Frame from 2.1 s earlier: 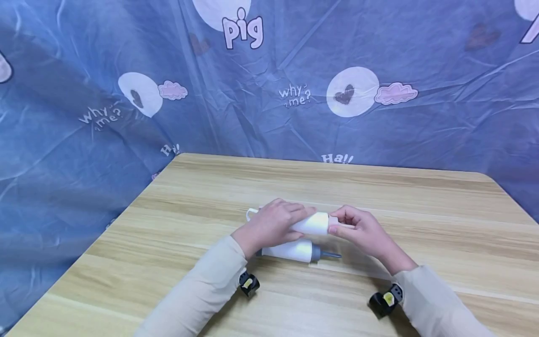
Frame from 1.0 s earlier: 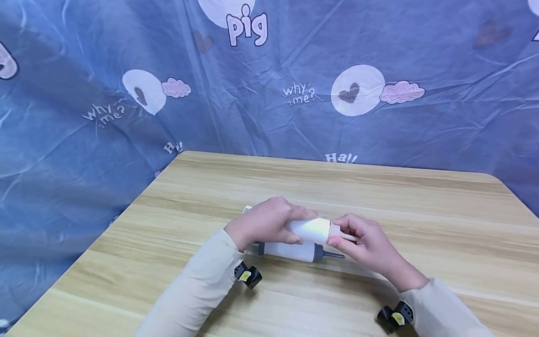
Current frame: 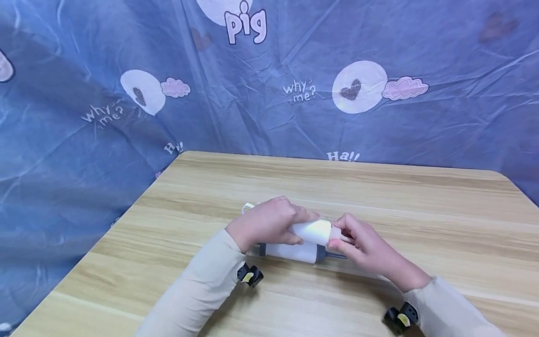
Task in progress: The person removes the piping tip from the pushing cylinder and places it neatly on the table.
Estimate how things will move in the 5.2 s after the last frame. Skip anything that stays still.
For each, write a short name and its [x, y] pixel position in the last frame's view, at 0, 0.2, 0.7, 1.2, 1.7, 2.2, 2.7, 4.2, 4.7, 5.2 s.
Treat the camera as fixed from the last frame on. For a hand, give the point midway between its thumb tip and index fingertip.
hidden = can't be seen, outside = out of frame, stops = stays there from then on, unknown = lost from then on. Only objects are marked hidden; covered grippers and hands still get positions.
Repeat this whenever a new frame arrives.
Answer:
right hand: [336, 241] [337, 242] [335, 243] [337, 228] [341, 231] [339, 236] [340, 238] [340, 230] [340, 235] [342, 226]

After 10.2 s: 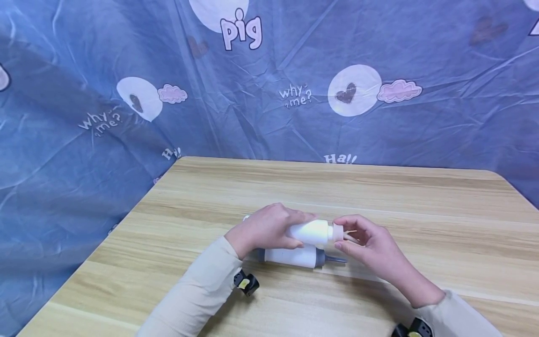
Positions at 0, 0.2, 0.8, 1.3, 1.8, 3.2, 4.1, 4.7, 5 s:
white piping cylinder with pink plunger: [301, 231] [300, 230] [298, 220] [294, 220] [294, 225] [294, 225] [291, 210] stops
left hand: [317, 235] [317, 234] [312, 222] [309, 222] [308, 228] [309, 227] [340, 234] [344, 242] [341, 237]

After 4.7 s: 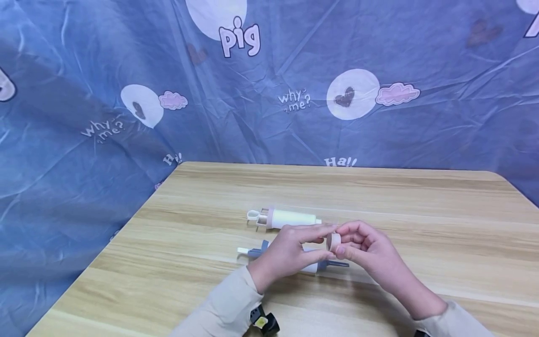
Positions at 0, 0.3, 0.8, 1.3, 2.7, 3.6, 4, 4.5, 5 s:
pink coupler ring: [334, 241] [331, 238] [323, 234] [324, 236] [330, 244] [329, 243] [331, 243] [332, 242] [344, 237]
pink piping tip: hidden hidden [338, 238] [338, 237] [320, 243] [318, 244] [319, 245] [321, 245] [327, 240]
left hand: [343, 245] [339, 241] [332, 235] [333, 237] [337, 246] [336, 244] [337, 246] [339, 245] [340, 239]
right hand: [343, 244] [345, 243] [352, 244] [356, 241] [346, 251] [339, 245] [337, 247] [339, 246] [352, 239]

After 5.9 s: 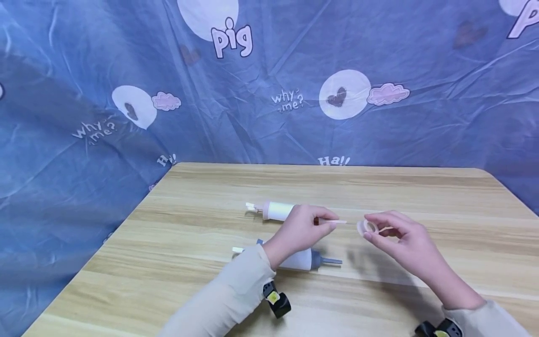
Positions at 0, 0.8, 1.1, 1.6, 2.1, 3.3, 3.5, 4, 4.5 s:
pink coupler ring: [366, 228] [395, 223] [391, 222] [389, 225] [388, 226] hidden hidden hidden hidden
pink piping tip: [335, 222] [354, 217] [359, 219] [357, 222] [356, 225] [348, 223] stops
left hand: [344, 225] [358, 220] [362, 223] [358, 226] [356, 228] [359, 203] [345, 201] [313, 227] [304, 255]
right hand: [373, 228] [398, 220] [394, 219] [391, 222] [390, 224] [383, 217] [382, 219] [370, 226] [361, 230]

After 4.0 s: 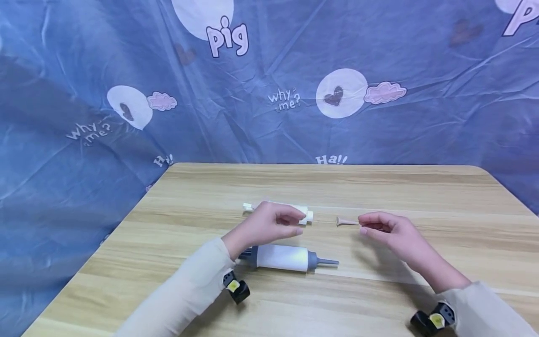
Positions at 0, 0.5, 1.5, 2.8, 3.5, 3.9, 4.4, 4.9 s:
left hand: [310, 227] [302, 255] [302, 264] [311, 254] [313, 256] stops
right hand: [367, 226] [358, 230] [354, 236] [333, 246] [323, 251] [324, 257] stops

